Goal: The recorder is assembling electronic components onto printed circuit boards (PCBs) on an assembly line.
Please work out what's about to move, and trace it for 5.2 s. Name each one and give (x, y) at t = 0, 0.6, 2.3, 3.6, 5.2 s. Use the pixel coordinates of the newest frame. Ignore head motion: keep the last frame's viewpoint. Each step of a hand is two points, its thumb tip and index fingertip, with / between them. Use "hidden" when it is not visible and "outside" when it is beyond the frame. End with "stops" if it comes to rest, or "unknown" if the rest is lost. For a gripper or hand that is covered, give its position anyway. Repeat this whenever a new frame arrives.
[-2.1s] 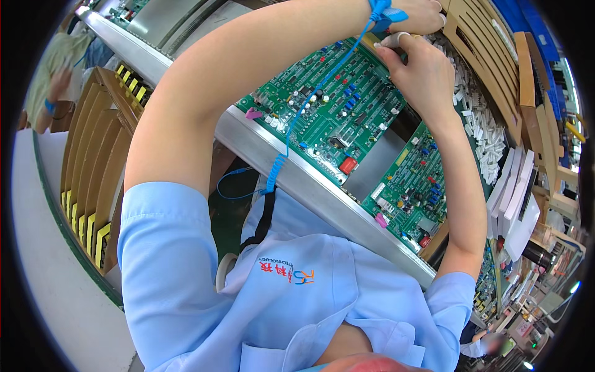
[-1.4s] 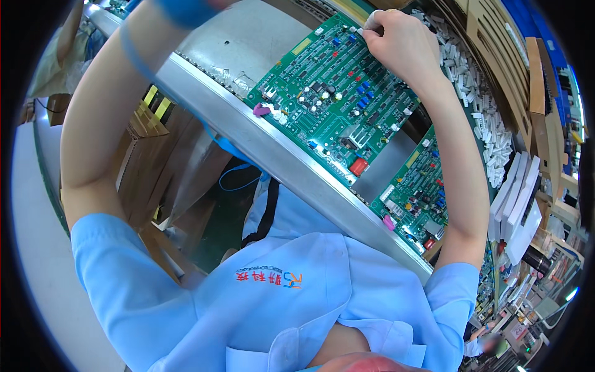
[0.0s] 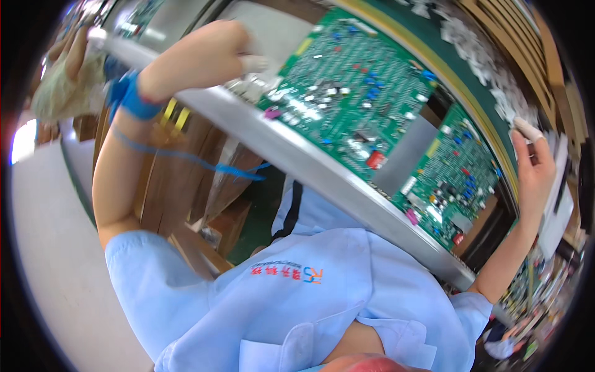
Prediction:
left hand: (251, 63)/(234, 61) (387, 72)/(388, 66) (474, 32)/(483, 16) (408, 183)/(428, 184) outside
right hand: (516, 134)/(518, 120) (547, 196)/(556, 187) (426, 201)/(435, 189) (476, 195)/(483, 179) (319, 96)/(310, 77)

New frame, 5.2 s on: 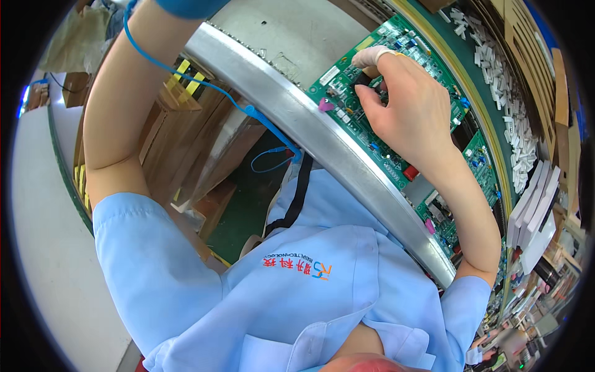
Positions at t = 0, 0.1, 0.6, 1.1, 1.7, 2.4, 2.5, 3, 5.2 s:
small silver heatsink with transistor: hidden hidden (362, 58) (367, 78) (363, 91) (481, 113) (496, 121) (528, 101) hidden
left hand: outside outside (330, 42)/(343, 45) (344, 70)/(347, 73) (341, 63)/(327, 65) (444, 100)/(436, 78) (457, 108)/(448, 82) (484, 96)/(482, 63) outside/(400, 1)
right hand: (367, 88)/(364, 66) (365, 89)/(361, 69) (408, 102)/(416, 73) (475, 154)/(482, 137) (482, 172)/(489, 155) (469, 133)/(483, 117) (477, 127)/(493, 116) (504, 105)/(521, 105) (564, 192)/(568, 190)

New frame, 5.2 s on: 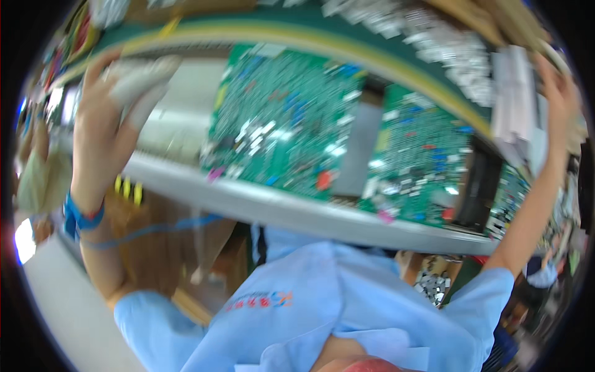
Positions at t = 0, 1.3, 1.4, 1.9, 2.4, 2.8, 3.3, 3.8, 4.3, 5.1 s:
white ceramic block resistor: hidden hidden hidden hidden hidden hidden (408, 173) (384, 157) (405, 182) hidden
left hand: (146, 93)/(164, 70) outside outside outside unknown
right hand: (540, 70)/(543, 65) outside outside unknown

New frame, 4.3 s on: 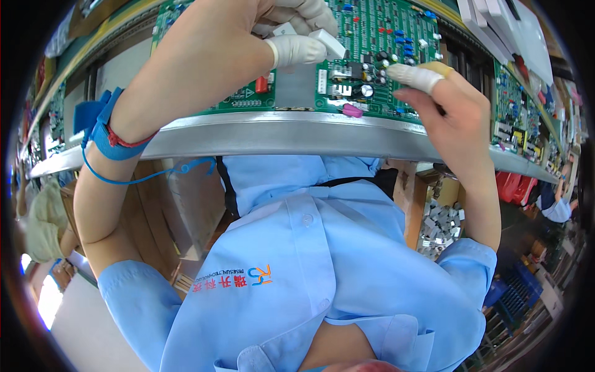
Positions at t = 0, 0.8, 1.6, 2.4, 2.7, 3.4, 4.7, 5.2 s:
black cylindrical capacitor: hidden (491, 117) (472, 114) (429, 118) (298, 79) (177, 96) hidden hidden
white ceramic block resistor: (328, 44) hidden hidden (398, 110) stops
white ceramic block resistor: (284, 32) hidden hidden hidden hidden hidden (157, 114) (180, 106)
left hand: (322, 51)/(318, 41) (361, 97)/(368, 85) (367, 103)/(369, 92) (344, 58)/(365, 28) (132, 57)/(139, 32) (97, 125)/(93, 112) (168, 112)/(165, 98) (193, 94)/(190, 89)
right hand: (398, 97)/(395, 73) (480, 104)/(477, 85) (479, 98)/(463, 96) (440, 120)/(414, 95) (301, 59)/(291, 53) (193, 94)/(184, 78) unknown

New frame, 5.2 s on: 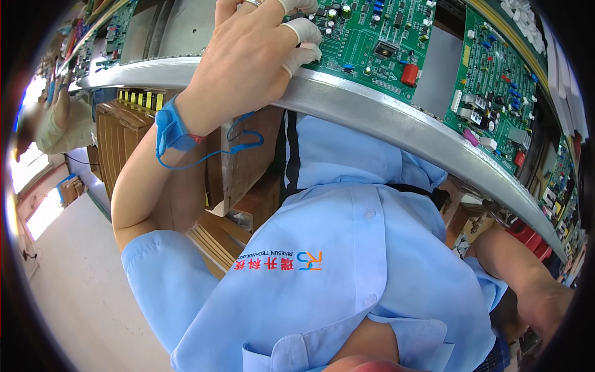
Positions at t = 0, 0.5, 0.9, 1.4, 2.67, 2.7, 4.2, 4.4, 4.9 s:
white ceramic block resistor: (308, 48) hidden hidden hidden (341, 60) stops
wide finned heatsink with brass screw: hidden hidden hidden hidden (538, 184) (534, 175) hidden (499, 141) hidden
yellow and black transformer: hidden hidden hidden hidden hidden hidden (362, 67) (437, 69) (511, 111)
left hand: (324, 44)/(325, 37) (300, 60)/(324, 42) outside (331, 32)/(359, 2) (112, 191)/(112, 180) (112, 193)/(112, 182) (347, 30)/(340, 5) (498, 135)/(445, 13) (515, 134)/(562, 116)

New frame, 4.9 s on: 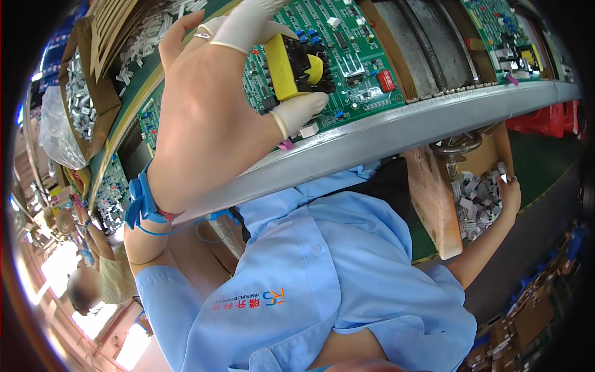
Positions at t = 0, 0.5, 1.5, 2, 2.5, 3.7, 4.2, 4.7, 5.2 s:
wide finned heatsink with brass screw: hidden hidden (532, 166) (490, 126) (230, 44) (170, 171) (186, 167) stops
yellow and black transformer: (297, 67) (316, 80) (351, 60) (367, 53) (367, 53) hidden hidden hidden hidden
yellow and black transformer: hidden hidden hidden hidden hidden (145, 304) (144, 252) (147, 245) (143, 234)
left hand: (292, 98)/outside (323, 101)/(352, 30) (311, 112)/(310, 65) (151, 216)/(124, 205) (202, 326)/(196, 317) (144, 315)/(137, 300) (129, 260)/(134, 232) (149, 271)/(134, 230) (142, 257)/(134, 208)
right hand: (501, 176)/(509, 174) (494, 180)/(504, 178) (524, 163)/(530, 162) (511, 21)/(504, 5) (233, 53)/(213, 31) (180, 180)/(165, 162) (199, 164)/(173, 160) (202, 168)/(178, 162) (194, 171)/(188, 165)

